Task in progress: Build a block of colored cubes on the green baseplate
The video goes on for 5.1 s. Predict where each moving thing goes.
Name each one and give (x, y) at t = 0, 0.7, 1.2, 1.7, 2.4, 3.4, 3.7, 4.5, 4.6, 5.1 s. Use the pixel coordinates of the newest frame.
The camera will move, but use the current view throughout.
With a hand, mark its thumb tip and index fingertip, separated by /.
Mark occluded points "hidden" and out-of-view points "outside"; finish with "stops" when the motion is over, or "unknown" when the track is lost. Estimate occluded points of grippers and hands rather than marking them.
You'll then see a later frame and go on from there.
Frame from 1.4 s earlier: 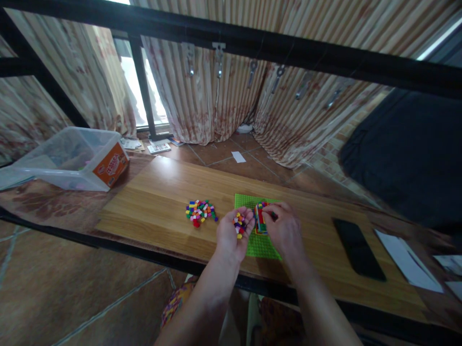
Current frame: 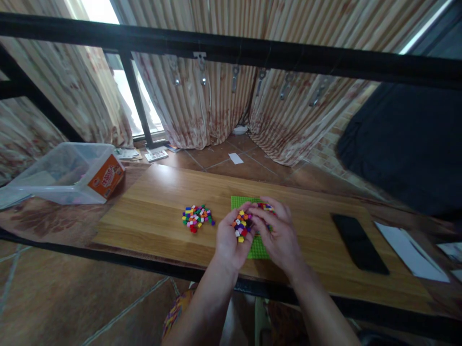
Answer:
handful of colored cubes: (242, 226) (237, 228) (249, 230) (251, 230) (242, 227) stops
left hand: (240, 210)/(247, 204) (236, 214)/(240, 212) (251, 217)/(254, 214) (253, 216)/(255, 214) (242, 213)/(248, 210) stops
right hand: (258, 216)/(250, 210) (268, 210)/(263, 209) (258, 214)/(254, 214) (263, 209)/(262, 207) (260, 207)/(262, 203) (272, 209)/(268, 207) (274, 210)/(272, 209) (289, 213)/(287, 212) (287, 215)/(285, 215) (283, 216)/(282, 217)

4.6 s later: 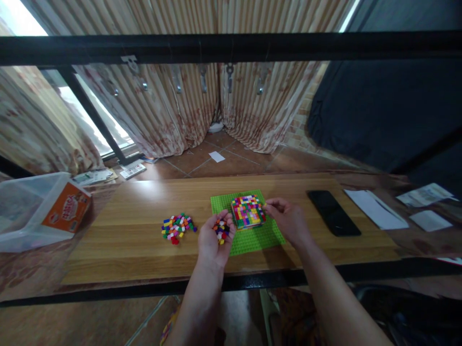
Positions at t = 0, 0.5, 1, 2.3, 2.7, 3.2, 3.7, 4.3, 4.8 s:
handful of colored cubes: (222, 231) (220, 230) (222, 230) (230, 228) (226, 228) (233, 233) (234, 235) (229, 233) (228, 233)
small black cube: hidden hidden hidden hidden (245, 211) (243, 214) (242, 215) (262, 204) (257, 208)
left hand: (220, 216)/(225, 212) (219, 215)/(224, 212) (221, 215)/(225, 212) (226, 210)/(234, 204) (223, 212)/(229, 208) (237, 215)/(241, 217) (242, 217)/(240, 217) (235, 215)/(236, 214) (233, 215)/(235, 213)
right hand: (264, 205)/(264, 206) (260, 207)/(261, 208) (261, 207)/(261, 209) (241, 221)/(233, 221) (248, 213)/(243, 212) (246, 217)/(242, 215) (245, 217)/(241, 210) (266, 206)/(262, 205) (260, 209)/(257, 208)

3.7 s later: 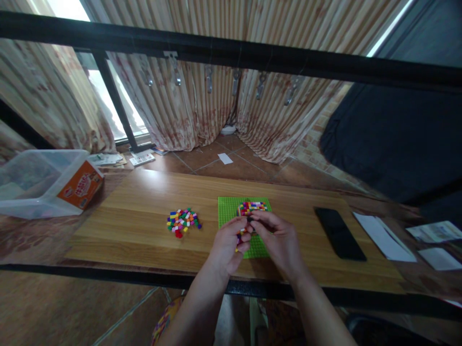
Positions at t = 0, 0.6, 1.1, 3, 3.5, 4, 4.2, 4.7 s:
handful of colored cubes: (240, 237) (235, 235) (233, 235) (228, 231) (224, 227) (224, 220) (225, 220) (227, 222)
small black cube: (250, 219) (270, 212) (264, 215) hidden hidden hidden hidden hidden
left hand: (250, 222)/(248, 221) (243, 218)/(244, 217) (241, 218)/(243, 216) (235, 218)/(240, 215) (226, 211)/(231, 208) (217, 203)/(226, 193) (219, 203)/(227, 191) (223, 206)/(229, 199)
right hand: (253, 222)/(249, 215) (275, 214)/(270, 213) (267, 216)/(263, 215) unknown

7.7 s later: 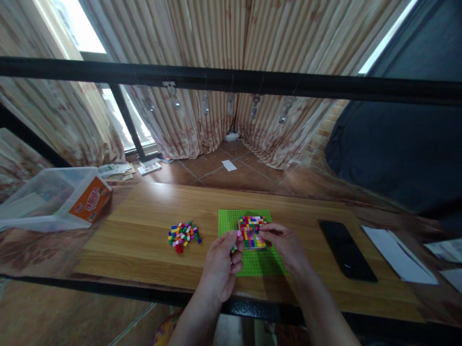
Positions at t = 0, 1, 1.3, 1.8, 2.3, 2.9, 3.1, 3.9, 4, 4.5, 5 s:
handful of colored cubes: (234, 249) hidden hidden (232, 246) (232, 247) (235, 250) (236, 249) (228, 244) stops
small pink cube: (239, 233) (248, 237) (252, 238) (262, 226) (256, 229) hidden hidden hidden hidden hidden hidden
small red cube: hidden (249, 245) (250, 244) (236, 234) (235, 234) (238, 236) (240, 235) (266, 224) (262, 227) (255, 231) hidden
left hand: (242, 231)/(240, 240) (254, 234)/(249, 247) (255, 235)/(251, 250) (238, 227)/(238, 239) (238, 228)/(238, 240) (240, 228)/(239, 242) (243, 230)/(242, 242) (232, 226)/(237, 232) (230, 225)/(236, 231) stops
right hand: (259, 231)/(260, 230) (250, 236)/(246, 240) (252, 236)/(249, 239) (264, 227)/(262, 227) (258, 229)/(258, 230) (256, 229)/(260, 230) (265, 224)/(263, 224) (267, 225)/(265, 225) (263, 227)/(261, 227) (258, 230)/(257, 230) (259, 224)/(261, 222)

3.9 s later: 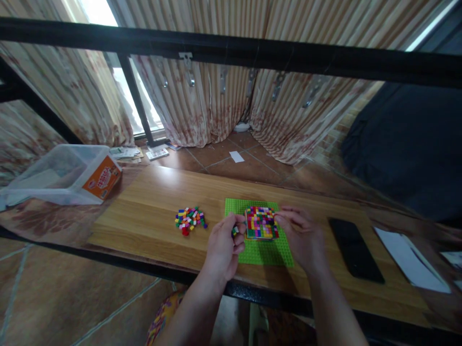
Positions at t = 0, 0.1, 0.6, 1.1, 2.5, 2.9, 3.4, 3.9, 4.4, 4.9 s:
handful of colored cubes: (235, 231) (235, 230) (233, 230) (234, 230) (233, 234) (232, 233) (229, 232) stops
small red cube: (274, 215) (269, 218) (261, 222) hidden hidden hidden hidden hidden hidden hidden
small white cube: hidden hidden hidden hidden (231, 238) (243, 227) (268, 216) (257, 220) (258, 221) hidden
small yellow cube: hidden hidden hidden hidden (234, 251) (231, 246) (227, 246) stops
left hand: (241, 214)/(245, 220) (239, 213)/(243, 219) (238, 212)/(242, 219) (237, 211)/(243, 219) (230, 214)/(241, 214) (229, 218)/(236, 215) (225, 217)/(232, 216) stops
right hand: (276, 216)/(273, 216) (271, 218)/(269, 218) (265, 221)/(264, 221) (266, 215)/(268, 214) (235, 242)/(223, 235) (245, 231)/(240, 228) (269, 218)/(267, 215) (260, 223)/(254, 221) (261, 222)/(257, 217) (263, 216)/(268, 208)

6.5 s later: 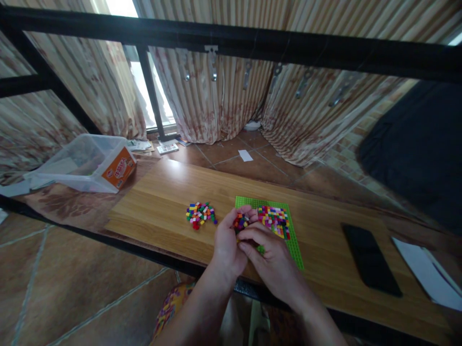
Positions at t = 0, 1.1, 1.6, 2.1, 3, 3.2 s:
left hand: (237, 210)/(247, 209) (232, 211)/(237, 210) (232, 212)/(238, 211) (232, 211)/(238, 211) (242, 211)/(251, 207) (243, 212)/(252, 209)
right hand: (241, 242)/(234, 244) (268, 221)/(260, 222) (274, 216)/(275, 210) (270, 216)/(274, 209) (256, 225)/(249, 216) (261, 222)/(254, 218)

